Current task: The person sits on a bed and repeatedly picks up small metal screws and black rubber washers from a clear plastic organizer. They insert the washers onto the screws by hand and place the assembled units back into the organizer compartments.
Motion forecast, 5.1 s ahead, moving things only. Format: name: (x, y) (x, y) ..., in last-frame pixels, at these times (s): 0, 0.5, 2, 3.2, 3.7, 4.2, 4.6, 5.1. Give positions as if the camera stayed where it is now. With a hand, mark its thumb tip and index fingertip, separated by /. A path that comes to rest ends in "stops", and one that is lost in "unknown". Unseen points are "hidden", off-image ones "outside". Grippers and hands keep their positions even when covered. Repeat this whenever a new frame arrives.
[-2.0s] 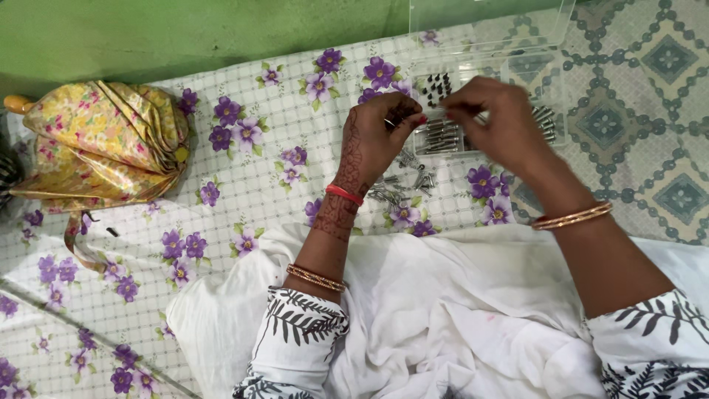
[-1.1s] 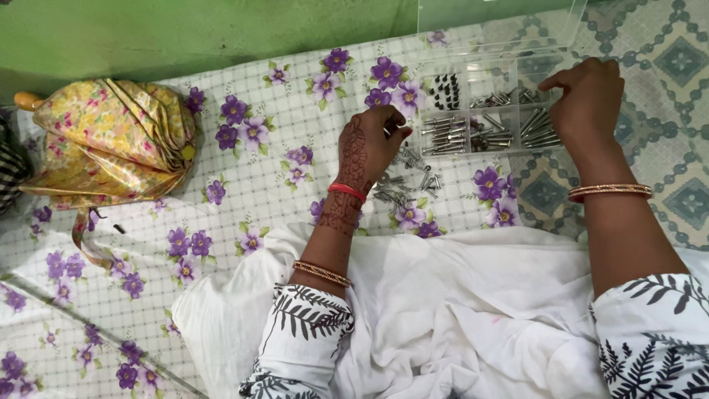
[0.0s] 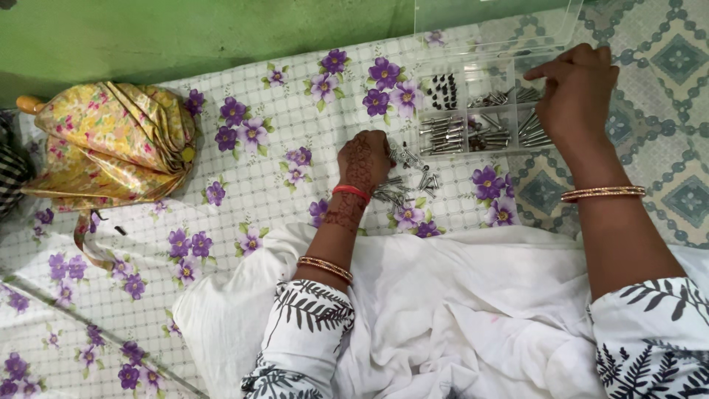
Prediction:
small silver screw: hidden hidden (449, 59) (456, 73) (451, 71) (446, 76) stops
left hand: (391, 160)/(382, 152) (398, 144)/(391, 141) (436, 59)/(437, 47) (449, 83)/(452, 69) (441, 75)/(442, 65) (443, 75)/(442, 64) (441, 80)/(438, 70) (439, 80)/(435, 72)
right hand: (558, 86)/(533, 86) (475, 97)/(466, 89) (461, 66)/(459, 59) (465, 71)/(464, 73) (456, 74)/(458, 65) (453, 78)/(456, 67) stops

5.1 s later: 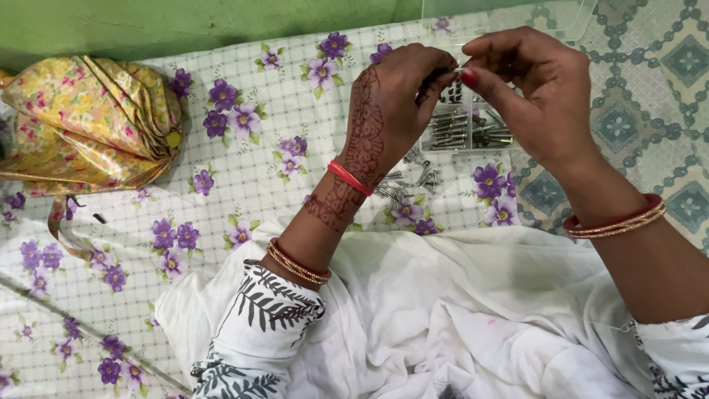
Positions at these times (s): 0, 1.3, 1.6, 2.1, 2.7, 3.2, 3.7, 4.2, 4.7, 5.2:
small silver screw: (460, 70) (545, 81) (542, 85) (534, 88) hidden hidden hidden hidden hidden hidden
small silver screw: hidden hidden hidden hidden hidden hidden hidden hidden (440, 103) (453, 80)
left hand: (450, 74)/(446, 64) (412, 156)/(407, 150) (387, 144)/(386, 140) (389, 179)/(367, 146) (373, 154)/(374, 144) (377, 152)/(378, 141) (373, 153)/(370, 143) (373, 134)/(368, 130) (441, 100)/(440, 111) (442, 80)/(442, 79)
right hand: (470, 74)/(472, 60) (556, 76)/(555, 75) (554, 81)/(553, 78) (566, 92)/(546, 88) (571, 94)/(549, 86) (574, 91)/(549, 92) (574, 90)/(547, 89) (576, 75)/(548, 72) (456, 101)/(445, 89) (469, 82)/(464, 73)

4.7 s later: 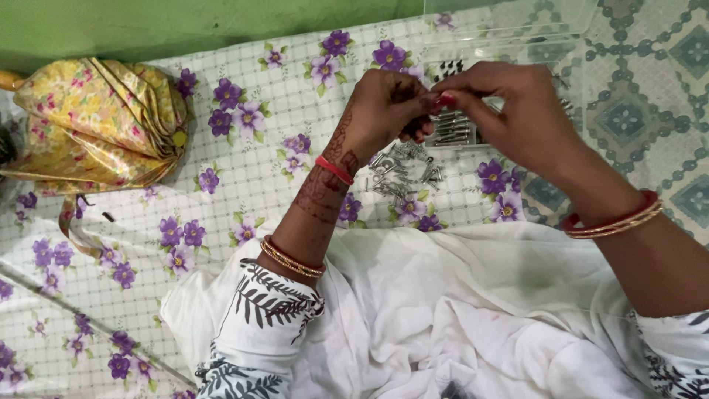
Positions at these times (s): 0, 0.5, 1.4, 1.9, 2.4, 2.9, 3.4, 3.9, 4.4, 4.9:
small silver screw: (435, 100) (446, 77) (444, 78) (442, 78) (441, 81) (444, 80) (446, 76) (484, 61) (531, 63) (550, 68)
left hand: (437, 97)/(437, 108) (436, 78)/(436, 76) (442, 79)/(431, 70) (442, 81)/(432, 70) (442, 82)/(434, 72) (441, 81)/(434, 73) (437, 78)/(436, 72) (431, 90)/(432, 79) (380, 138)/(379, 141) (383, 138)/(385, 138)
right hand: (450, 97)/(439, 86) (462, 79)/(456, 70) (460, 80)/(458, 72) (460, 81)/(458, 72) (458, 81)/(457, 76) (458, 81)/(457, 75) (459, 79)/(460, 74) (497, 58)/(497, 53) (541, 63)/(541, 60) (566, 64)/(562, 65)

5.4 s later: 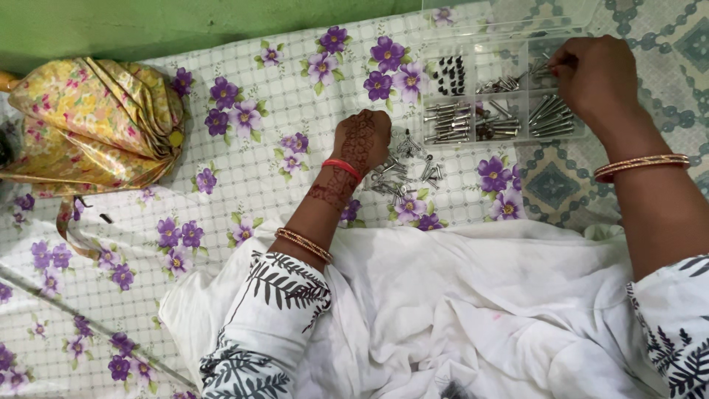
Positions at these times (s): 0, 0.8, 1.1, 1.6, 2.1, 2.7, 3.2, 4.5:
left hand: (379, 140)/(377, 137) (373, 148)/(371, 140) (376, 151)/(375, 142) (377, 147)/(375, 137) (397, 138)/(390, 135) (437, 71)/(441, 58) (447, 78)/(452, 84) (451, 69)/(453, 59)
right hand: (555, 67)/(555, 69) (572, 57)/(569, 57) (587, 51)/(575, 48) (585, 82)/(560, 75) (555, 53)/(546, 48) (460, 86)/(456, 78) (473, 77)/(484, 72) (472, 69)/(476, 66)

